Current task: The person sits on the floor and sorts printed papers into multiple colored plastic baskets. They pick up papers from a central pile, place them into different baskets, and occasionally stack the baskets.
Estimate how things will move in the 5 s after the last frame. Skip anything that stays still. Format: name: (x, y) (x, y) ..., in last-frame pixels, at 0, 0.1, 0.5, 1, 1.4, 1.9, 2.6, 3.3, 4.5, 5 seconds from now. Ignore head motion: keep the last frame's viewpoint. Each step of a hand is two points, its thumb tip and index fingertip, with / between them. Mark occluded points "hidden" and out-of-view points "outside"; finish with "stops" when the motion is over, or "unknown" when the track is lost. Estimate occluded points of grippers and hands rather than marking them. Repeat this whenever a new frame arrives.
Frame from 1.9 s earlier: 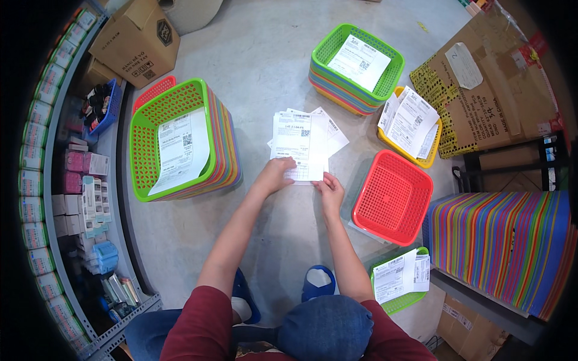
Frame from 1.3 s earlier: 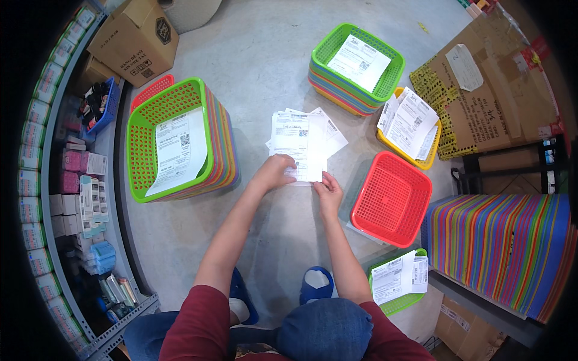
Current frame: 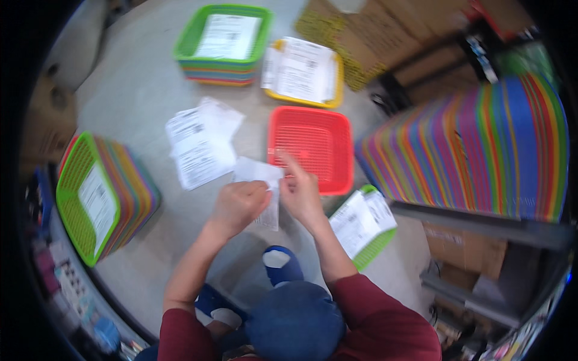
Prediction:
printed paper sheet: (257, 185) (283, 188) (364, 234) (362, 226) (362, 226) (362, 226) hidden hidden hidden hidden
printed paper sheet: (201, 149) (201, 149) (201, 149) (201, 149) (201, 149) (192, 144) (360, 227) (345, 234) stops
printed paper sheet: hidden hidden hidden hidden hidden hidden (202, 147) (202, 147) (197, 143) (383, 176)
left hand: (267, 196)/(262, 196) (279, 203)/(273, 200) (241, 165)/(239, 162) (195, 166)/(194, 160) (208, 182)/(205, 164) (213, 178)/(211, 175) (211, 169)/(211, 164) (211, 183)/(207, 164) (209, 178)/(209, 171) (239, 178)/(236, 170)
right hand: (287, 182)/(284, 154) (314, 190)/(303, 178) (363, 262)/(369, 255) (348, 254)/(351, 247) (237, 174)/(239, 161) (230, 162)/(242, 146) (378, 241)/(378, 235) (239, 179)/(239, 163) (234, 163)/(238, 154) (390, 214)/(393, 203)

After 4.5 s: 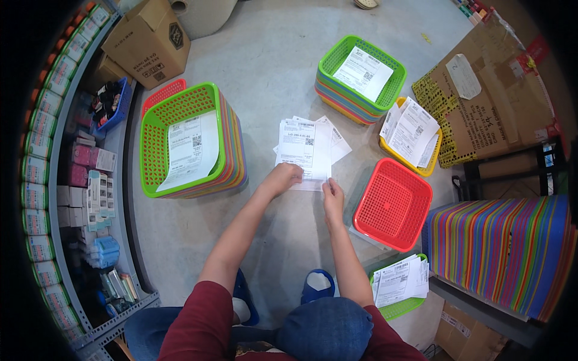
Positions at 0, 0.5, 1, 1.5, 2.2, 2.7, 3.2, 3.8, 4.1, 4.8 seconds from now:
printed paper sheet: (303, 151) (444, 248) (399, 287) (402, 285) (402, 285) hidden hidden hidden hidden hidden
printed paper sheet: hidden (306, 154) (306, 154) (306, 154) (327, 175) (401, 285) (398, 282) stops
printed paper sheet: hidden hidden hidden hidden (302, 152) (302, 152) (302, 152) (304, 153) (309, 143) (389, 212)
left hand: (297, 184)/(301, 179) (341, 200)/(343, 193) (305, 173)/(306, 170) (293, 185)/(297, 167) (320, 211)/(321, 204) (305, 178)/(305, 174) (283, 174)/(298, 157) (296, 188)/(298, 176) (302, 166)/(305, 158) (390, 240)/(398, 233)
right hand: (324, 183)/(330, 177) (433, 282)/(440, 274) (385, 303)/(395, 298) (322, 195)/(325, 184) (345, 202)/(353, 183) (407, 304)/(408, 300) (335, 225)/(335, 214) (322, 187)/(336, 173) (366, 239)/(372, 222) (405, 247)/(405, 245)

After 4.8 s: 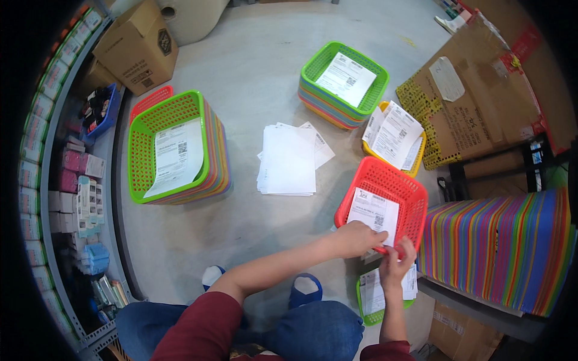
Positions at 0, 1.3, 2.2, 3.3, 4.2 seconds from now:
printed paper sheet: (373, 215) (343, 83) (343, 83) (343, 83) hidden
blank white paper sheet: (288, 160) (352, 187) (346, 237) hidden hidden
printed paper sheet: hidden (288, 161) (290, 160) (392, 224) (354, 74)
red plastic basket: (383, 204) (342, 80) stops
red plastic basket: hidden (420, 215) (380, 213) (385, 214) (353, 65)
left hand: (375, 242)/(382, 235) (340, 212)/(346, 205) (279, 191)/(285, 178) (374, 241)/(377, 237) (283, 189)/(289, 177)
right hand: (391, 249)/(390, 247) (393, 261)/(396, 257) (308, 203)/(313, 189) (383, 262)/(383, 252) (361, 95)/(348, 83)

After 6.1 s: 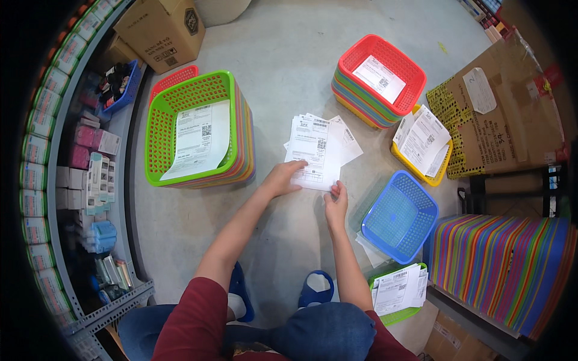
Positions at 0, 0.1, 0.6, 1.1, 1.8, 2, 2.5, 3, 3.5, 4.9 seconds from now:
printed paper sheet: (314, 154) (315, 153) (314, 149) (406, 195) (320, 117) (196, 97) (199, 133) stops
printed paper sheet: hidden hidden hidden (315, 148) (315, 148) (315, 148) (315, 148) (316, 146) (319, 147) (412, 295)
blue plastic basket: (400, 217) (400, 217) (400, 217) (403, 234) (325, 93) (183, 90) (190, 124) stops
left hand: (299, 187)/(305, 165) (299, 186)/(304, 167) (298, 180)/(301, 172) (384, 221)/(392, 216) (318, 194)/(323, 182) (311, 187)/(319, 172) (302, 181)/(310, 169) (304, 178)/(310, 169) (305, 170)/(306, 167) (309, 176)/(316, 163)
right hand: (324, 195)/(337, 183) (327, 193)/(342, 182) (329, 188)/(343, 178) (387, 260)/(390, 247) (349, 206)/(334, 196) (212, 166)/(183, 155) (335, 193)/(336, 178) (331, 184)/(336, 177) (330, 187)/(335, 178) (387, 263)/(404, 251)

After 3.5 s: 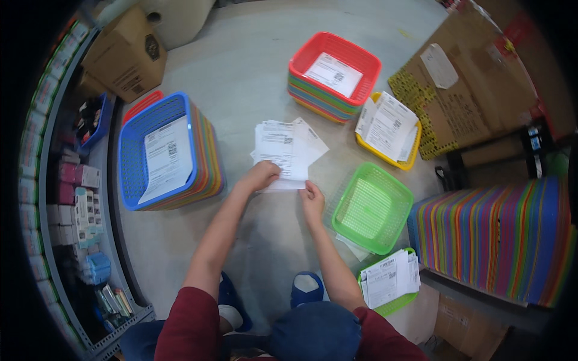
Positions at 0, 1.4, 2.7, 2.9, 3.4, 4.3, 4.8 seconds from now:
printed paper sheet: (282, 153) (393, 285) stops
blank white paper sheet: hidden (283, 156) hidden hidden (373, 222) stops
printed paper sheet: hidden hidden (280, 157) (280, 157) (280, 156) (378, 197) (365, 104)
green plastic basket: (373, 208) (373, 208) (369, 203) (371, 203) (371, 203) (373, 204) (376, 95)
left hand: (276, 178)/(277, 175) (281, 184)/(285, 170) (328, 257)/(328, 253) (288, 193)/(292, 185) (268, 189)/(274, 173) (363, 225)/(373, 219) (336, 183)/(338, 159)
right hand: (303, 191)/(307, 181) (372, 256)/(387, 241) (356, 230)/(357, 219) (321, 212)/(319, 202) (302, 193)/(306, 183) (369, 248)/(370, 241) (386, 155)/(372, 129)

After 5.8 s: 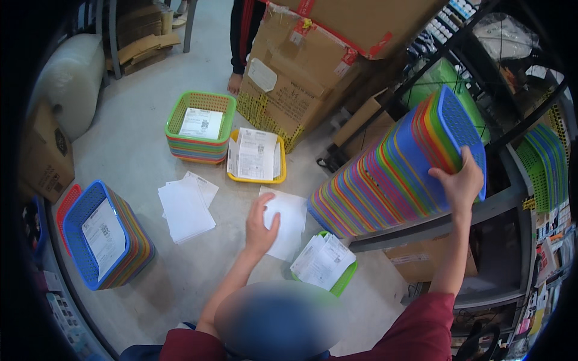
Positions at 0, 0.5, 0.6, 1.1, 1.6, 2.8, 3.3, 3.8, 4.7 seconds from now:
blank white paper sheet: (186, 210) (186, 210) (186, 210) (186, 210) (186, 208) (249, 228) hidden hidden hidden
printed paper sheet: hidden hidden hidden hidden hidden (185, 211) (185, 211) (186, 210) (276, 196)
small stack of colored baskets with blue top: (454, 140) (372, 119) (301, 155) (283, 215) (283, 217) (286, 205) (272, 216) (260, 218) (260, 218)
left hand: (274, 214)/(269, 196) (243, 208)/(240, 199) (217, 209)/(214, 201) (178, 231)/(178, 223) (194, 238)/(188, 222) (274, 254)/(274, 244) (205, 243)/(203, 236) (191, 241)/(189, 222) (273, 232)/(276, 221)
right hand: (435, 171)/(458, 157) (372, 211)/(391, 204) (317, 230)/(329, 217) (272, 251)/(274, 242) (211, 236)/(213, 222) (307, 252)/(308, 246) (289, 251)/(286, 243) (216, 240)/(215, 225) (298, 253)/(289, 243)

